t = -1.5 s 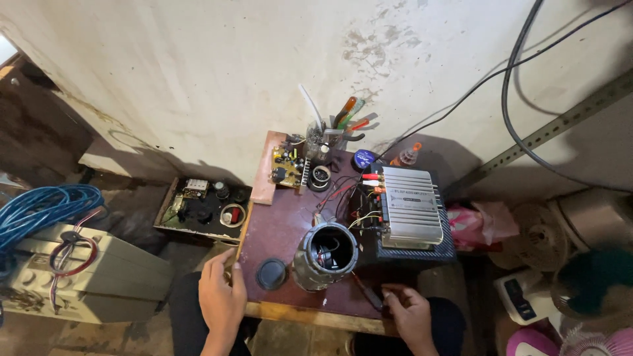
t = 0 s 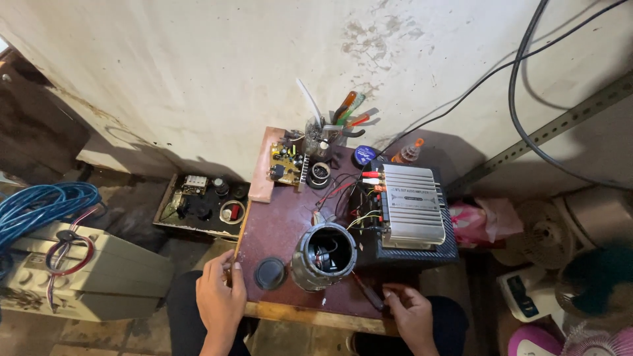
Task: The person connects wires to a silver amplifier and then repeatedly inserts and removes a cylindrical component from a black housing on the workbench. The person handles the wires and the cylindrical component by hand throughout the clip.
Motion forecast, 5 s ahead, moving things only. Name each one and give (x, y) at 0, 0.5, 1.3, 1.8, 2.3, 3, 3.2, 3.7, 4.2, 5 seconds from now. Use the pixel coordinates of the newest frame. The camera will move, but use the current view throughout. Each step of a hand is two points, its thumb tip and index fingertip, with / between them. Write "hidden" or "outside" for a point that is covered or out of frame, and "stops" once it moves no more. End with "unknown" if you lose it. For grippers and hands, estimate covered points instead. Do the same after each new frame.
black cylindrical housing: (323, 255) (323, 255) (323, 255) (323, 255) (323, 255) (323, 255) (323, 255) (323, 255) (329, 252) (338, 281)
left hand: (236, 265)/(233, 253) (235, 264)/(232, 253) (234, 266)/(232, 253) (235, 267)/(232, 253) (235, 265)/(232, 253) (235, 266)/(231, 253) (235, 265)/(232, 253) (276, 281)/(263, 240) (349, 293)/(324, 224) (354, 347)/(335, 249)
right hand: (389, 293)/(385, 287) (388, 292)/(389, 302) (386, 291)/(385, 297) (387, 292)/(395, 307) (387, 292)/(386, 297) (387, 292)/(394, 307) (387, 292)/(388, 300) (388, 291)/(386, 296) (389, 290)/(386, 294) (386, 290)/(382, 287)

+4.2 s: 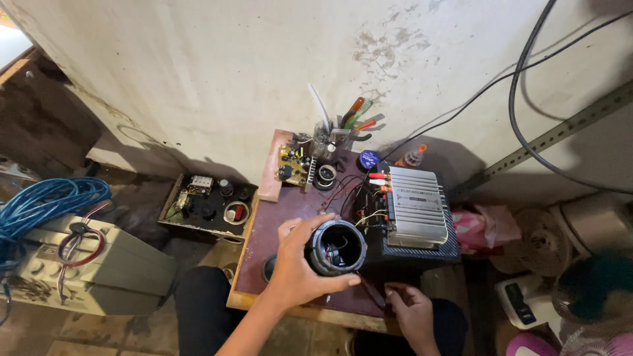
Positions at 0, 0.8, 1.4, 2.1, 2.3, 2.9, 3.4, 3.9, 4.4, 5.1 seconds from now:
black cylindrical housing: (334, 249) (343, 277) (339, 281) stops
left hand: (357, 283)/(334, 219) (362, 332)/(345, 241) (364, 336)/(346, 243) (368, 333)/(345, 242) (369, 332)/(345, 242) (368, 330)/(343, 242) (371, 334)/(348, 244) stops
right hand: (390, 290)/(387, 294) (388, 289)/(384, 287) (352, 286)/(350, 286) (357, 283)/(366, 288) (356, 281)/(366, 287) (356, 280)/(366, 288) (359, 293)/(368, 288) (387, 269)/(383, 261) (361, 280)/(364, 282) (358, 281)/(364, 268)

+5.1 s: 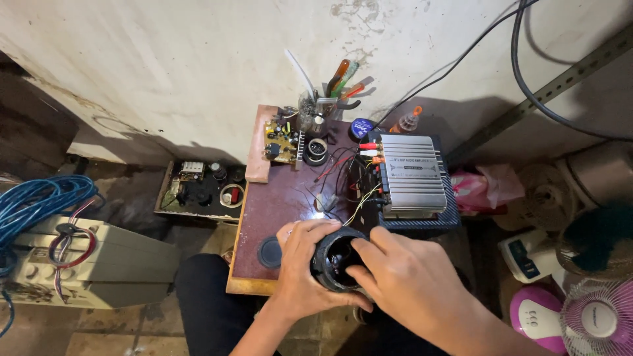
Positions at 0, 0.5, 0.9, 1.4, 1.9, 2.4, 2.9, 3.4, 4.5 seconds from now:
black cylindrical housing: (340, 260) (340, 259) (340, 259) (339, 259) (340, 258) (340, 259) (340, 258) (338, 253) (321, 233)
left hand: (371, 314)/(336, 227) (372, 309)/(336, 226) (371, 308)/(334, 225) (369, 310)/(333, 224) (369, 310)/(333, 224) (368, 311)/(335, 225) (370, 309)/(333, 225) (364, 304)/(328, 220) (351, 274)/(316, 199)
right hand: (351, 263)/(357, 249) (343, 260)/(350, 248) (343, 257)/(351, 254) (342, 260)/(344, 259) (354, 259)/(362, 262) (355, 261)/(360, 263) (353, 266)/(354, 263) (381, 237)/(377, 231) (376, 283)/(372, 283)

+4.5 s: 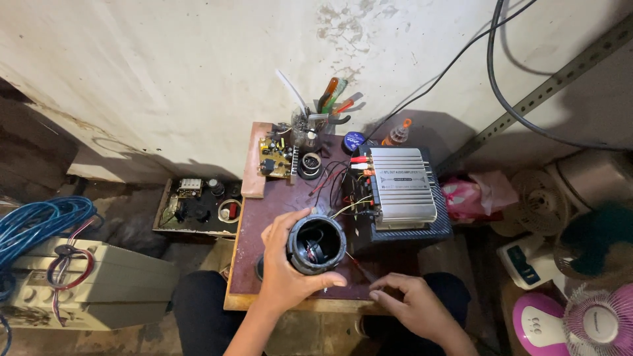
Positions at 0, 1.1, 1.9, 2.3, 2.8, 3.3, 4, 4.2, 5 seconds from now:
black cylindrical housing: (315, 245) (315, 245) (317, 247) (317, 247) (317, 247) (317, 247) (317, 247) (317, 247) (330, 263)
left hand: (344, 285)/(308, 213) (337, 278)/(296, 209) (235, 248)/(225, 237) (233, 247)/(226, 236) (232, 246)/(226, 237) (232, 247)/(225, 237) (264, 261)/(252, 234) (310, 277)/(287, 215) (349, 302)/(319, 226)
right hand: (372, 293)/(368, 294) (345, 314)/(343, 315) (347, 297)/(349, 302) stops

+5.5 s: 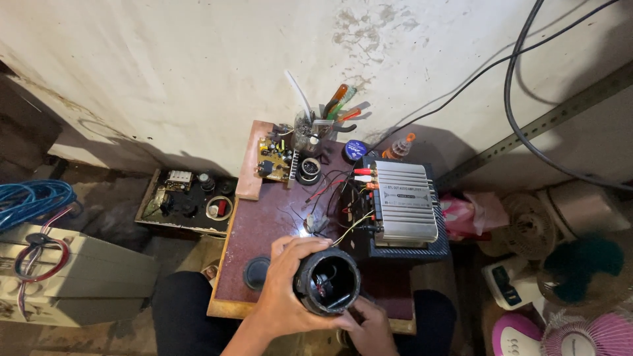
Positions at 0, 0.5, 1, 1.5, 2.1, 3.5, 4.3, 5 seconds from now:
right hand: (338, 309)/(335, 307) (352, 237)/(340, 230) (337, 242)/(334, 237) (350, 241)/(343, 227) (330, 276)/(349, 285) (340, 277)/(353, 246) (341, 279)/(352, 249) (334, 279)/(352, 247)

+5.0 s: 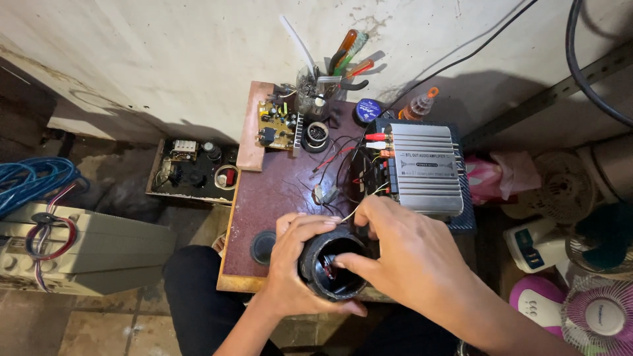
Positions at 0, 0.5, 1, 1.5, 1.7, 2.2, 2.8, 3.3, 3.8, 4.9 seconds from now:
left hand: (361, 318)/(333, 226) (360, 320)/(332, 225) (360, 319)/(332, 226) (360, 320)/(331, 226) (361, 321)/(331, 224) (364, 321)/(330, 226) (366, 316)/(331, 226) (357, 293)/(328, 225) stops
right hand: (341, 262)/(362, 227) (344, 263)/(361, 227) (345, 259)/(359, 226) (346, 260)/(364, 226) (350, 259)/(353, 254) (351, 269)/(352, 273) (344, 269)/(334, 256) (337, 265)/(345, 273) stops

